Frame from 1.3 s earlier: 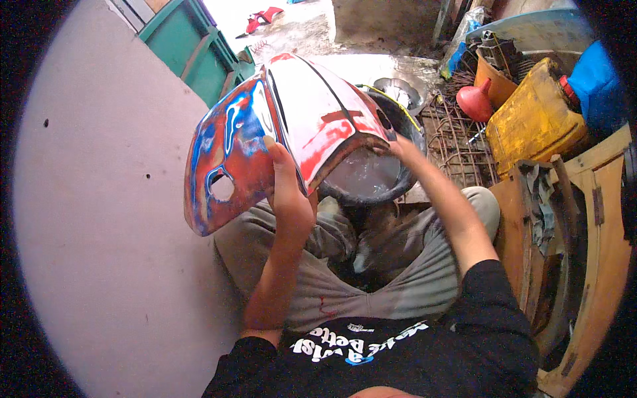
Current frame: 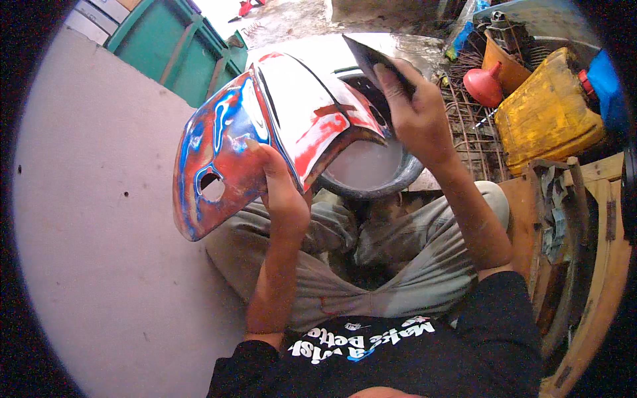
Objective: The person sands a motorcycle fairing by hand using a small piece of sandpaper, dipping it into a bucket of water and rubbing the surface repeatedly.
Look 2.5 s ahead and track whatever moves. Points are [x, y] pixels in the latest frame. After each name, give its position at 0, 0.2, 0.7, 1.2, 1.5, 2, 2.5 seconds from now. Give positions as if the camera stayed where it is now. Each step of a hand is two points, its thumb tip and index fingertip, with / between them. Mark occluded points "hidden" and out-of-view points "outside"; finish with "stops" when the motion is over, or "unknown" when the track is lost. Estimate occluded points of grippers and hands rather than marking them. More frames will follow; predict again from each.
gray piece of sandpaper: [372, 60] [303, 118] [334, 98] [325, 101] stops
left hand: [258, 141]/[277, 130] [243, 148]/[278, 127] [249, 142]/[269, 120] [238, 146]/[273, 127] [247, 144]/[265, 126] [233, 149]/[270, 123] [230, 153]/[257, 127]
right hand: [380, 74]/[368, 63] [330, 151]/[306, 120] [352, 117]/[335, 96] [343, 125]/[328, 102] [340, 131]/[326, 106] [344, 123]/[329, 100] [335, 126]/[320, 100]

